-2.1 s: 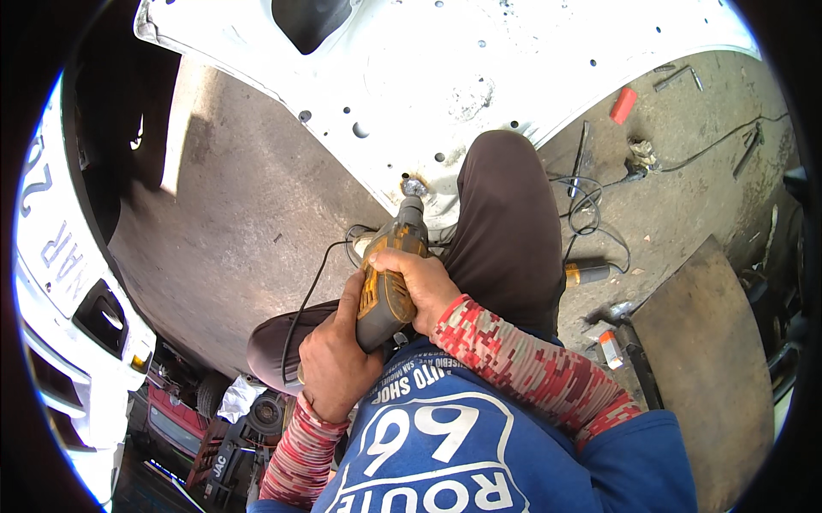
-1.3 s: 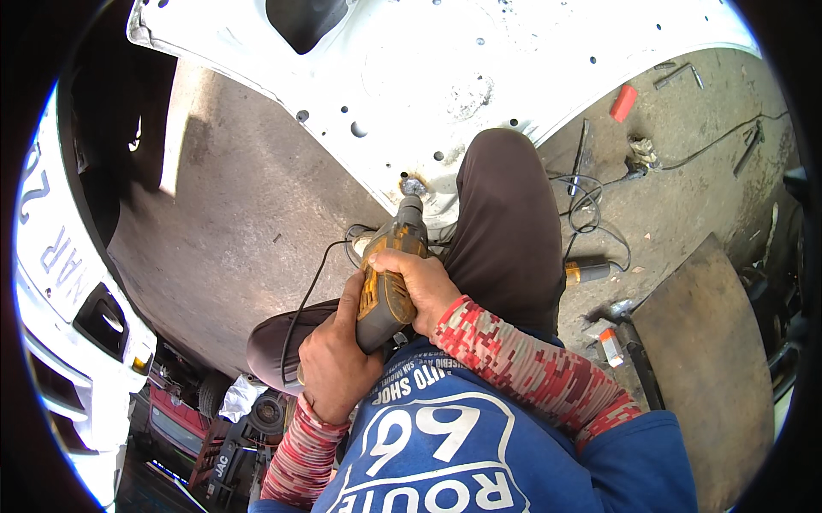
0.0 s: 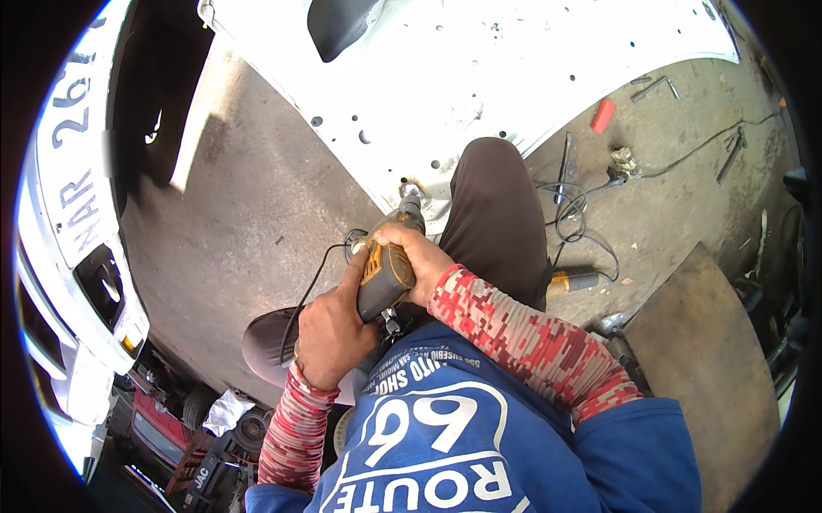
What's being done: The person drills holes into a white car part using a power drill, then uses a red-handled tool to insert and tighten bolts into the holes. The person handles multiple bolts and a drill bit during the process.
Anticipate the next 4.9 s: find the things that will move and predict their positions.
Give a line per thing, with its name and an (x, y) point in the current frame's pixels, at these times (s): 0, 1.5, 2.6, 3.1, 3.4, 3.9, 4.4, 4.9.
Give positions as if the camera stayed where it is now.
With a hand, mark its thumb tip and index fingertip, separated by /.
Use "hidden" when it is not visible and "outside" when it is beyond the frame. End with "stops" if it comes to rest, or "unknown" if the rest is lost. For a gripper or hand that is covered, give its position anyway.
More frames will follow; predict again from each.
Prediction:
yellow and grey power drill: (389, 258) (249, 381) (304, 213) (308, 216) (311, 228) (304, 252) stops
dark metal chisel: (564, 163) (564, 163) (564, 163) (577, 152) (573, 156) (434, 212) (393, 184) (411, 208)
left hand: (368, 319)/(361, 253) (298, 387)/(216, 330) (327, 226)/(292, 229) (325, 227)/(300, 230) (307, 214)/(285, 206) (413, 226)/(425, 212) (381, 199)/(380, 193) (396, 217)/(394, 214)
right hand: (379, 234)/(375, 242) (343, 418)/(326, 326) (574, 163)/(585, 158) (572, 159)/(587, 158) (570, 161)/(577, 157) (425, 212)/(433, 211) (492, 327)/(509, 300) (492, 323)/(511, 296)

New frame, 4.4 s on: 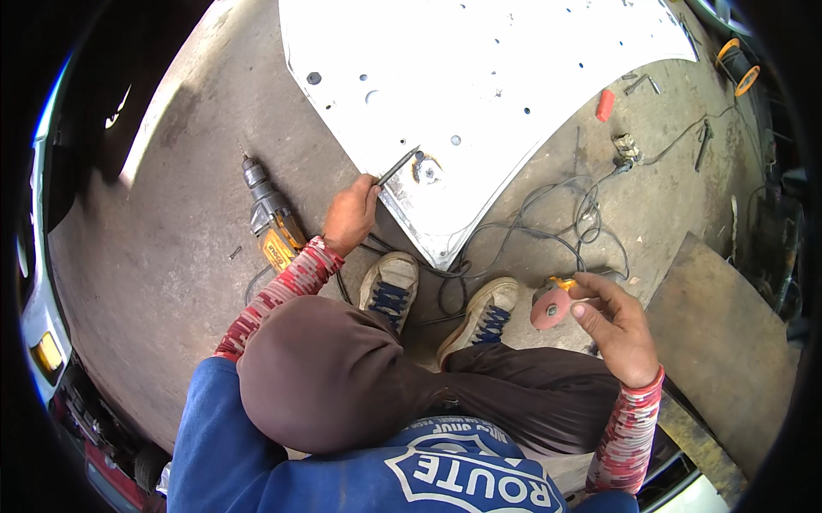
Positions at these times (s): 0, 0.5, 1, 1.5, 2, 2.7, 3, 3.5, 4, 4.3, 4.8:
dark metal chisel: (389, 174) (409, 205) (405, 197) (395, 182) (394, 181) (404, 195) (414, 203) (414, 208) (431, 206) (497, 134) (636, 172)
left hand: (377, 188)/(374, 183) (394, 213)/(389, 211) (391, 218)/(389, 211) (385, 203)/(376, 197) (384, 203)/(376, 202) (391, 211)/(379, 210) (401, 217)/(388, 217) (400, 223)/(387, 220) (409, 221)/(409, 213) (451, 138)/(449, 133) (521, 230)/(529, 184)
right hand: (573, 311)/(580, 276) (576, 303)/(593, 259) (572, 309)/(588, 258) (574, 305)/(592, 254) (569, 312)/(586, 260) (567, 309)/(584, 258) (565, 309)/(581, 260) (564, 314)/(580, 265) (552, 307)/(572, 264) (515, 313)/(532, 262) (501, 306)/(512, 258)

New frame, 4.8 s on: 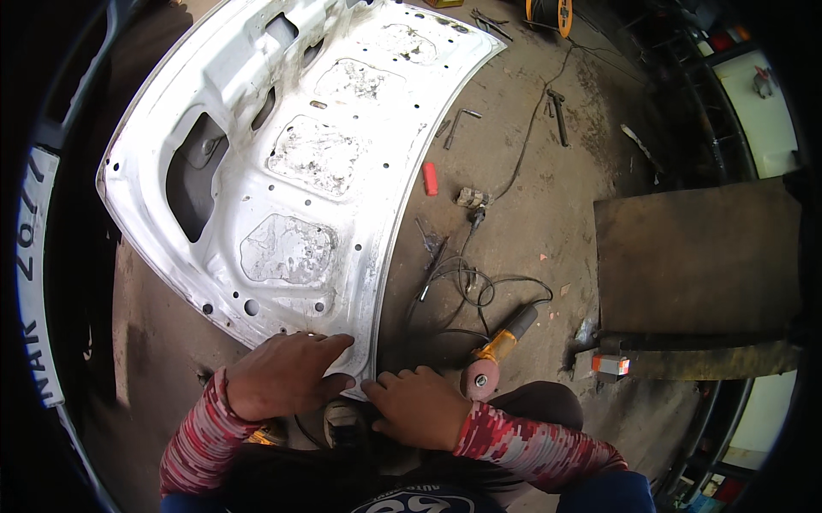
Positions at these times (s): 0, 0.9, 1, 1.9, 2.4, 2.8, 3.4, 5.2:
red plastic case: (430, 178) (430, 174) (428, 176) (301, 338) (360, 367) (400, 350) (379, 387) (203, 335)
angle grinder with pink disc: (501, 346) (501, 346) (501, 346) (501, 346) (501, 346) (501, 346) (501, 346) (557, 276)
left hand: (345, 384)/(345, 341) (209, 407)/(197, 385) (210, 411)/(198, 389) (311, 351)/(293, 310) (368, 376)/(361, 341) (379, 372)/(375, 342) (393, 390)/(372, 390) (188, 348)/(191, 333)
right hand: (381, 426)/(374, 390) (421, 183)/(437, 177) (423, 184)/(437, 180) (323, 351)/(301, 314) (369, 391)/(359, 352) (405, 357)/(395, 315) (398, 385)/(381, 383) (539, 275)/(550, 256)

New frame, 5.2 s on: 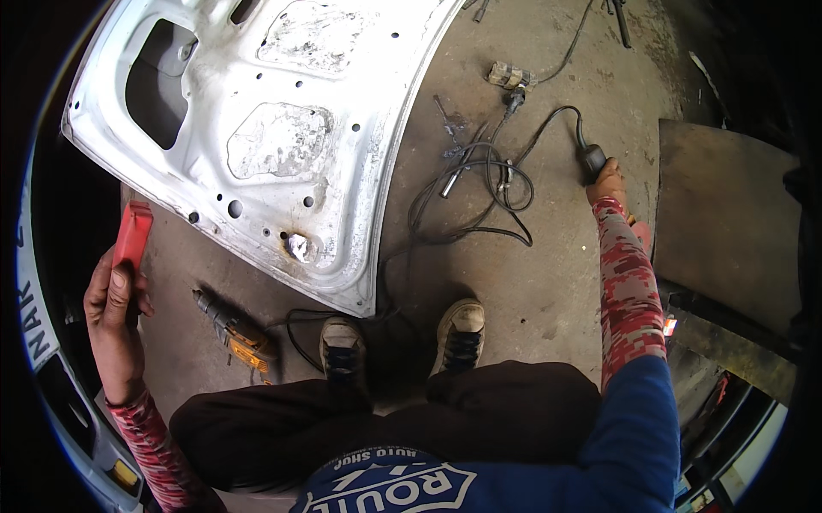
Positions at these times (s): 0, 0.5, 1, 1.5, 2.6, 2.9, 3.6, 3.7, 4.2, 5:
red plastic case: (131, 244) outside (394, 108) (298, 137) (266, 359) (205, 425) (210, 428) (222, 431) (244, 392) (287, 487)
metal hammer: (622, 22) (622, 22) (622, 22) (622, 22) (632, 34) outside (285, 417) (300, 426) (328, 416) (362, 488)
left hand: (116, 261)/(132, 243) (325, 3)/(345, 32) (404, 124)/(378, 120) (314, 144)/(295, 148) (254, 349)/(280, 349) (195, 421)/(218, 413) (210, 438)/(216, 411) (218, 442)/(225, 415) (244, 399)/(266, 380) (288, 502)/(301, 473)
right hand: (591, 184)/(605, 164) (602, 262)/(621, 225) (643, 233)/(645, 225) (596, 24)/(608, 26) (618, 32)/(626, 39) outside (270, 414)/(227, 387) (279, 410)/(236, 385) (314, 425)/(297, 416) (303, 463)/(313, 451)

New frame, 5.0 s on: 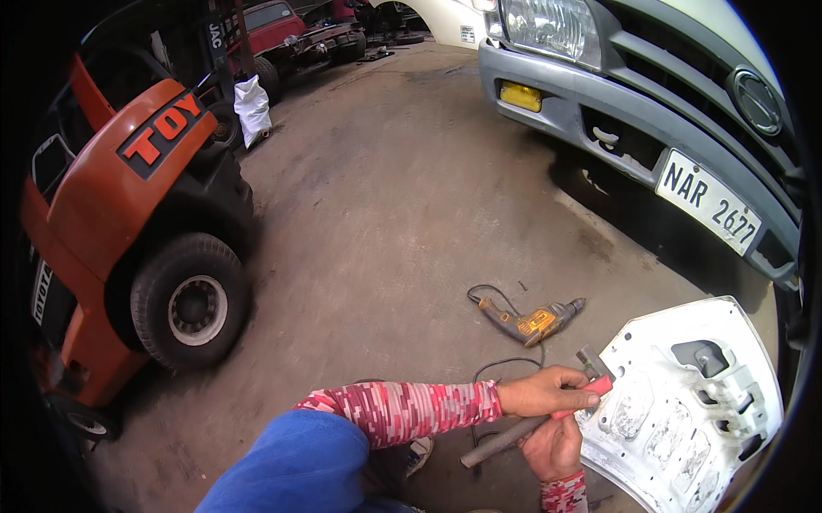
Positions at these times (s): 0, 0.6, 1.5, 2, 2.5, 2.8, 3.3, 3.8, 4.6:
red plastic case: (588, 392) (569, 376) (562, 420) (571, 424) (573, 428) (571, 430) (567, 436) (558, 422) (542, 429)
metal hammer: (529, 423) (523, 402) (478, 383) (460, 410) (460, 407) hidden hidden hidden hidden
small metal bolt: hidden (571, 425) (564, 420) (561, 417) (561, 423) (560, 424) (559, 427) (542, 419) (561, 397)
left hand: (596, 397)/(583, 404) (577, 385)/(565, 382) (505, 374)/(506, 357) (460, 407)/(461, 404) (464, 402)/(463, 395) (467, 394)/(467, 384) (546, 396)/(537, 387) (566, 402)/(557, 413) (574, 412)/(566, 406)
right hand: (576, 402)/(542, 387) (580, 416)/(569, 407) (576, 405)/(564, 412) (571, 410)/(569, 411) (573, 416)/(570, 412) (572, 420)/(569, 416) (564, 433)/(563, 415) (557, 421)/(543, 402) (551, 420)/(540, 413)

